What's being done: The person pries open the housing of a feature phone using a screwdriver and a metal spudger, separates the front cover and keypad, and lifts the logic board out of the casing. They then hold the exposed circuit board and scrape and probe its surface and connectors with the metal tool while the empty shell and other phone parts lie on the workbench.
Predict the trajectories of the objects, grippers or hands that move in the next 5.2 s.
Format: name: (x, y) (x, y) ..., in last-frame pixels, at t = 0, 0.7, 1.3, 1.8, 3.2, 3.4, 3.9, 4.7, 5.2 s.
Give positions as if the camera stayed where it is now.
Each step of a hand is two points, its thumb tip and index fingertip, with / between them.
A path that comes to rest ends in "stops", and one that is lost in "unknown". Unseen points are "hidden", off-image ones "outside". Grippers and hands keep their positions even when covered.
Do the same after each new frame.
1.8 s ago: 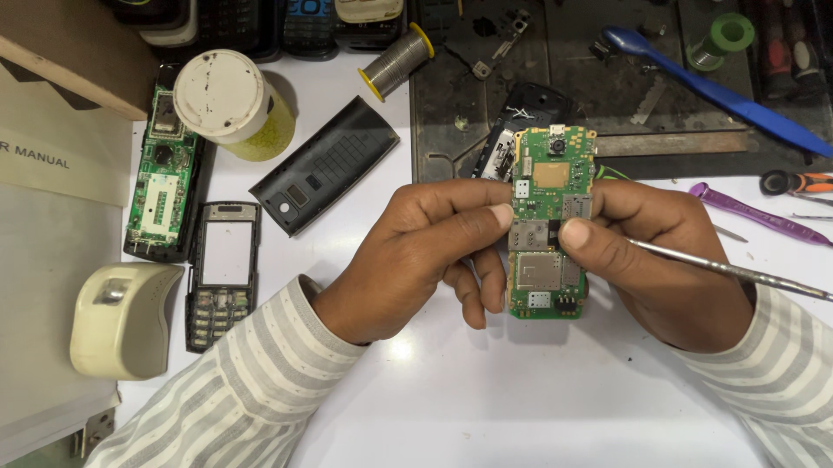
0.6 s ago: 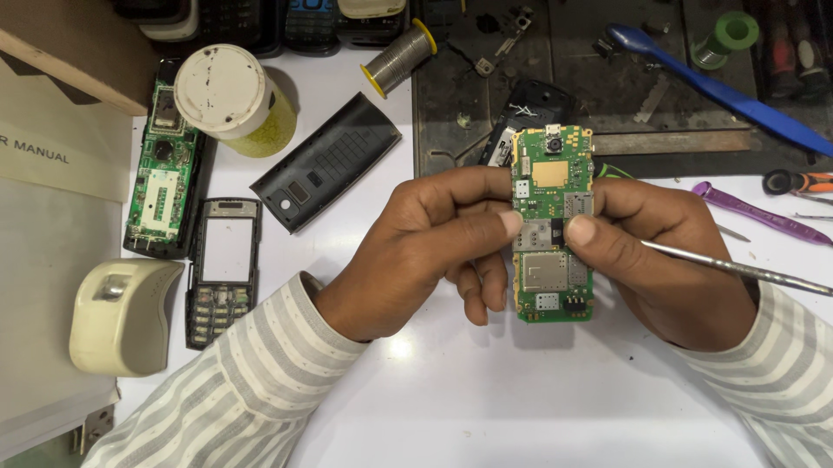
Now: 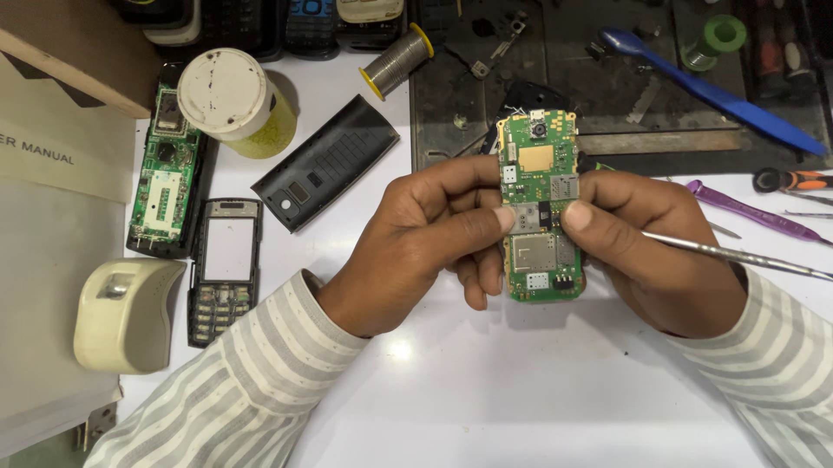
green phone logic board: (541, 207) (543, 209) (542, 206) (535, 226) (545, 210) (544, 210) (537, 219) (527, 234) (525, 233)
double-ended metal spudger: (739, 256) (745, 258) (722, 256) hidden (726, 257) (725, 256) (721, 264) (709, 274) (696, 267)
left hand: (503, 214)/(532, 181) (507, 218)/(536, 184) (507, 222)/(533, 186) (503, 222)/(515, 245) (508, 226)/(537, 179) (508, 227)/(537, 178) (495, 210)/(516, 168) (469, 184)/(485, 180) (516, 232)/(523, 193)
right hand: (579, 214)/(528, 220) (576, 213)/(536, 229) (569, 215)/(527, 216) (572, 203)/(535, 210) (573, 218)/(523, 215) (569, 219)/(521, 216) (564, 228)/(529, 233) (553, 248)/(548, 268) (567, 237)/(542, 229)

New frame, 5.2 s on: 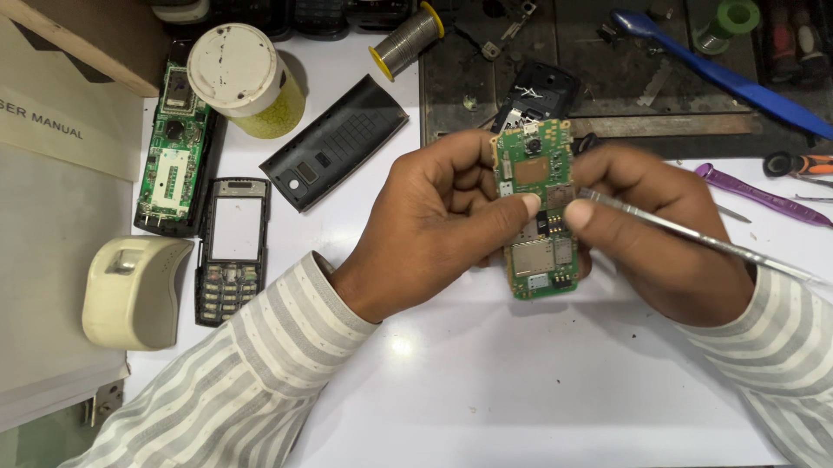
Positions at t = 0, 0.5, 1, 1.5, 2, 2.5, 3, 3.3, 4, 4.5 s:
green phone logic board: (536, 209) (528, 233) (528, 237) (528, 235) (527, 218) (478, 197) (487, 251) (506, 281) (479, 243) (482, 242)
double-ended metal spudger: (709, 242) (718, 240) (706, 260) (743, 267) (760, 296) (802, 233) outside outside (774, 294) (778, 290)
left hand: (529, 206)/(536, 168) (526, 230)/(539, 171) (527, 234)/(537, 165) (521, 231)/(538, 167) (518, 197)/(531, 162) (473, 162)/(517, 137) (461, 151)/(540, 178) (491, 197)/(598, 158) (472, 170)/(549, 148) (480, 164)/(558, 147)
right hand: (578, 214)/(553, 207) (619, 195)/(607, 163) (604, 221)/(610, 205) (630, 224)/(628, 212) (626, 222)/(628, 191) (646, 186)/(634, 165) (736, 280)/(723, 242) (801, 331)/(737, 311) (618, 219)/(605, 190) (603, 215)/(593, 193)

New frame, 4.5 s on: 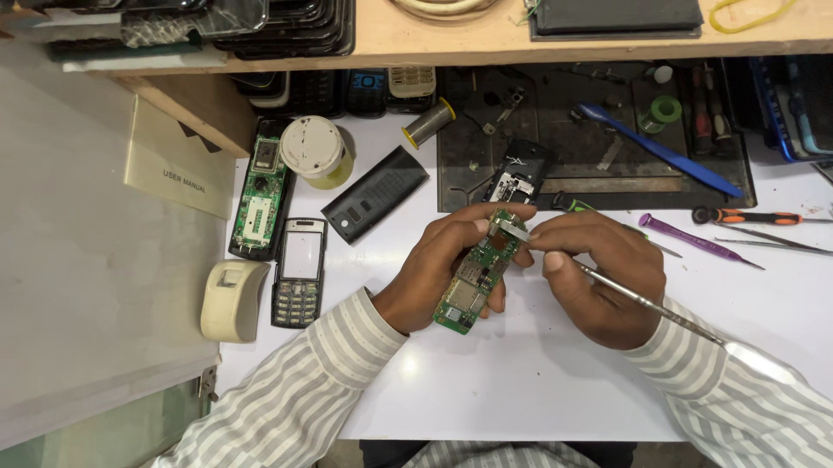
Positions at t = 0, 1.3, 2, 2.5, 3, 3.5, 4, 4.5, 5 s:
green phone logic board: (480, 270) (481, 272) (481, 272) (481, 272) (481, 272) (482, 272) (481, 273) (481, 272) (466, 250)
double-ended metal spudger: (643, 302) (646, 308) (642, 309) (641, 308) (637, 308) (635, 310) (656, 311) (665, 308) (627, 261)
left hand: (478, 224)/(529, 211) (480, 227)/(528, 214) (481, 228)/(529, 214) (480, 227)/(529, 213) (480, 227)/(531, 214) (480, 228)/(531, 214) (481, 229)/(530, 215) (481, 226)/(531, 213) (448, 198)/(505, 186)
right hand: (552, 256)/(546, 243) (562, 255)/(554, 243) (563, 256)/(553, 245) (556, 259)/(549, 250) (555, 259)/(547, 249) (554, 262)/(548, 248) (568, 253)/(560, 247) (581, 254)/(571, 246) (591, 223)/(599, 204)

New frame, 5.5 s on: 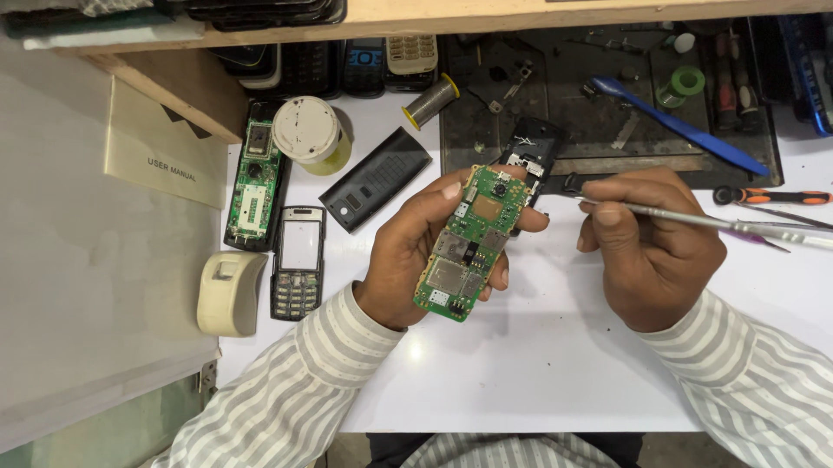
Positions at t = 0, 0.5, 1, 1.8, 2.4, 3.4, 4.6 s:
green phone logic board: (471, 243) (475, 242) (490, 242) (495, 249) (497, 253) (420, 199) (446, 220)
double-ended metal spudger: (677, 216) (684, 232) (673, 244) (671, 251) (671, 249) (535, 152) (626, 218)
left hand: (449, 184)/(516, 168) (454, 186)/(515, 169) (492, 233)/(524, 190) (506, 233)/(528, 198) (512, 235)/(527, 212) (465, 201)/(455, 154) (495, 225)/(478, 188)
right hand: (603, 204)/(598, 190) (599, 209)/(586, 191) (581, 219)/(591, 203) (569, 225)/(579, 214) (568, 225)/(578, 214) (544, 232)/(541, 219) (569, 232)/(559, 213)

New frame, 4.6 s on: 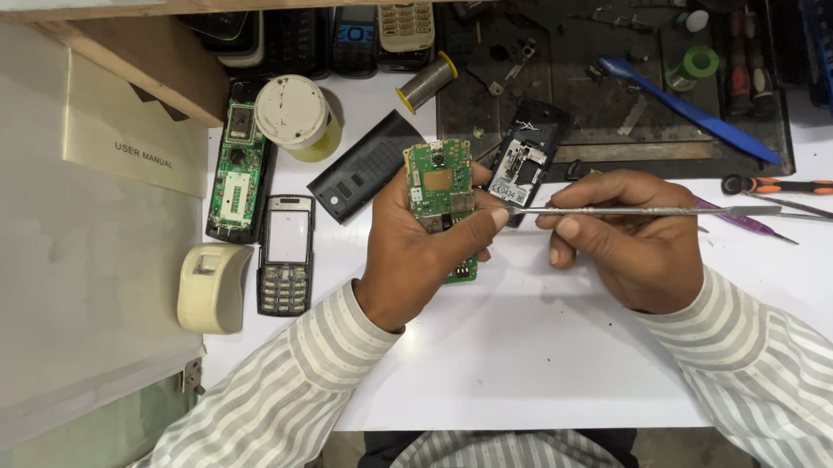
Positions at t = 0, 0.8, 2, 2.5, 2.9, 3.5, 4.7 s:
green phone logic board: (444, 212) (441, 210) (460, 221) (476, 230) stops
double-ended metal spudger: (638, 211) (648, 193) (679, 226) (699, 233) (725, 231) (710, 237) (682, 232)
left hand: (497, 218)/(479, 177) (495, 213)/(479, 176) (508, 230)/(500, 192) (510, 241)/(515, 185) (509, 247)/(521, 185) (505, 253)/(520, 191) (504, 255)/(518, 192)
right hand: (575, 225)/(565, 204) (600, 203)/(589, 201) (556, 236)/(552, 221) (566, 225)/(561, 215) (580, 219)/(578, 205) (578, 222)/(569, 209) (583, 220)/(580, 220)

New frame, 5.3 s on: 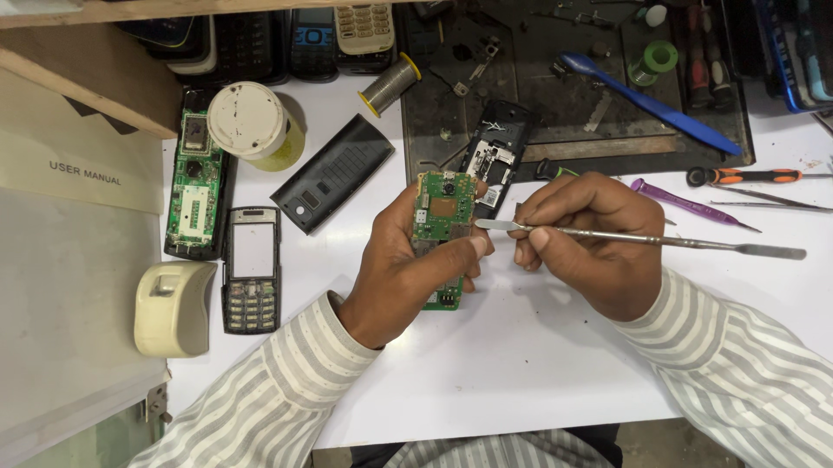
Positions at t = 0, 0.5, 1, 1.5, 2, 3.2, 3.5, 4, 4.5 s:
double-ended metal spudger: (638, 238) (627, 245) (628, 252) (623, 250) (620, 251) (620, 248) (621, 248) (638, 250) (625, 250)
left hand: (475, 247)/(480, 195) (470, 250)/(479, 193) (472, 258)/(482, 183) (479, 255)/(483, 184) (485, 257)/(489, 189) stops

